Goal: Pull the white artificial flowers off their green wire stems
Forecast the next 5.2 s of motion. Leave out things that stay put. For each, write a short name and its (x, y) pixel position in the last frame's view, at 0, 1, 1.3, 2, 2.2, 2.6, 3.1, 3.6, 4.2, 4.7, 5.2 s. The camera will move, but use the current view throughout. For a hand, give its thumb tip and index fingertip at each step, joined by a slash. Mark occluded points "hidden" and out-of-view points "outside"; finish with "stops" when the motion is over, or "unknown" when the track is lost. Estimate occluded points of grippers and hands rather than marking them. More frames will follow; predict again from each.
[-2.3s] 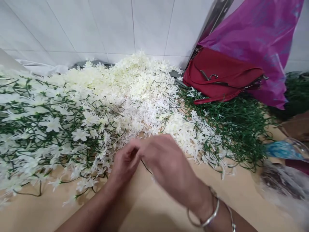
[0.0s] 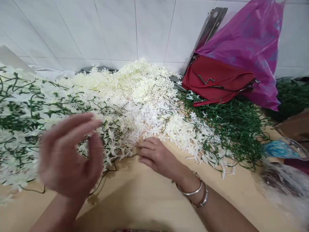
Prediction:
small white flower: hidden (145, 146) (145, 146) (143, 149) (147, 152) (141, 143) (140, 141) (142, 144) (139, 138) (144, 144) (147, 141)
left hand: (114, 137)/(112, 126) (146, 150)/(147, 144) (145, 147)/(145, 142) (141, 150)/(140, 151) (145, 152)/(146, 151) (142, 142)/(140, 143) (141, 140)/(139, 141) (143, 144)/(141, 145) (140, 139)/(139, 139) (143, 146)/(145, 141) (145, 146)/(149, 141)
right hand: (138, 160)/(136, 158) (147, 145)/(147, 147) (147, 144)/(149, 144) (158, 134)/(153, 133) (151, 135)/(147, 131) (157, 132)/(155, 135) (150, 139)/(147, 136) (150, 142)/(141, 142) (148, 143)/(145, 142) (149, 143)/(146, 146) (149, 142)/(147, 144)

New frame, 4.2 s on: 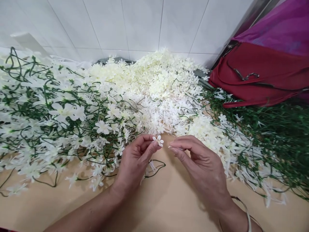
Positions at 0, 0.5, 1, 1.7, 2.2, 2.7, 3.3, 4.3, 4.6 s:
small white flower: (158, 140) (165, 148) (168, 145) (172, 149) (176, 144) (172, 151) (169, 148) (193, 137) (179, 149)
left hand: (160, 142)/(157, 141) (163, 150)/(165, 144) (166, 151)/(169, 145) (167, 160)/(174, 151) (161, 144)/(159, 133) (183, 114)/(186, 113) (172, 111)/(173, 114) (152, 136)/(154, 138) (151, 140)/(152, 139)
right hand: (172, 148)/(169, 147) (171, 148)/(168, 152) (170, 147)/(169, 149) (169, 148)/(171, 146) (174, 143)/(180, 144) (176, 151)/(175, 155) (173, 148)/(169, 151) (192, 137)/(193, 135) (175, 150)/(176, 148)

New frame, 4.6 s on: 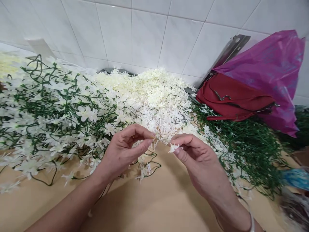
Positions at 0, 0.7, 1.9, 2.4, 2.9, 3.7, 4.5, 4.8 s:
small white flower: (173, 148) (172, 143) (169, 146) (171, 145) (168, 148) (167, 150) (164, 149) (164, 150)
forked green wire stem: hidden (153, 154) (160, 155) (154, 162) (154, 164) (159, 166) (160, 157) (159, 157)
left hand: (153, 140)/(153, 139) (145, 147)/(150, 149) (160, 145)/(161, 144) (160, 143)/(162, 145) (161, 146)/(162, 151) (162, 150)/(162, 154) stops
right hand: (171, 148)/(171, 147) (173, 144)/(172, 142) (170, 145)/(170, 145) (172, 144)/(172, 144) (169, 148)/(170, 148) (167, 149)/(167, 149) (163, 149)/(164, 150) (163, 148)/(164, 150)

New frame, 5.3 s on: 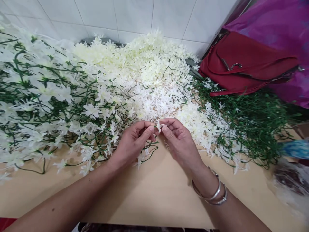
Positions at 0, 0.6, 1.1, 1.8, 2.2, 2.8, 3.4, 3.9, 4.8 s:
small white flower: (159, 126) (160, 129) (160, 132) (160, 125) (164, 129) (168, 122) (168, 133) (173, 137) hidden
forked green wire stem: (153, 142) (154, 144) (153, 143) (156, 140) (158, 142) (161, 137) (168, 138) (168, 155) (168, 155)
small cream-white flower: hidden hidden hidden hidden hidden hidden hidden (185, 125) (161, 127)
left hand: (156, 127)/(157, 133) (156, 129)/(157, 133) (157, 133)/(158, 139) (156, 126)/(157, 129) (159, 130)/(161, 131) (157, 124)/(160, 121) (160, 128)/(163, 118) (147, 134)/(152, 134) (164, 127)/(159, 126)
right hand: (161, 127)/(161, 123) (158, 130)/(161, 128) (158, 132)/(162, 134) (169, 122)/(166, 120) (163, 127)/(164, 122) (169, 125)/(170, 121) (171, 138)/(172, 142) (183, 124)/(185, 125) (171, 130)/(172, 130)

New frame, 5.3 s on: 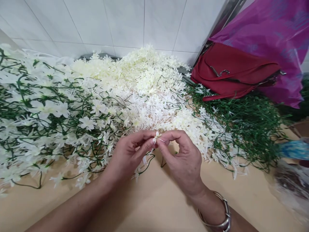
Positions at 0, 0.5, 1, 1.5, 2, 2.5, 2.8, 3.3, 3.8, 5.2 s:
forked green wire stem: (163, 164) (163, 164) (170, 156) (160, 148) (155, 143) (154, 145) (153, 148) (153, 150) stops
small cream-white flower: (156, 137) (166, 133) (181, 126) (181, 126) (168, 136) (163, 137) (159, 138) stops
left hand: (155, 140)/(158, 138) (159, 150)/(162, 139) (168, 159)/(167, 160) (160, 149)/(160, 150) (155, 137)/(158, 139) (157, 138)/(157, 141) (155, 138)/(154, 143) (156, 140)/(156, 144) (156, 141)/(155, 145) (156, 141)/(157, 147)
right hand: (160, 139)/(162, 141) (167, 133)/(171, 135) (182, 120)/(188, 124) (181, 122)/(186, 124) (167, 135)/(166, 135) (162, 137)/(163, 138) (158, 138)/(160, 139) stops

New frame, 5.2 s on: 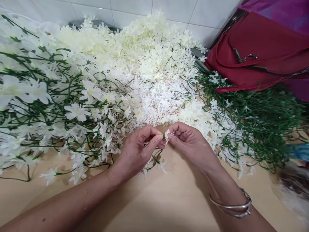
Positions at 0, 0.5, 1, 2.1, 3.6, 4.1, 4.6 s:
right hand: (164, 134)/(167, 137) (167, 134)/(166, 131) (166, 135)/(167, 134) (165, 135)/(168, 138) (192, 130)/(178, 126) (170, 124)/(164, 119) (161, 138)/(153, 138)

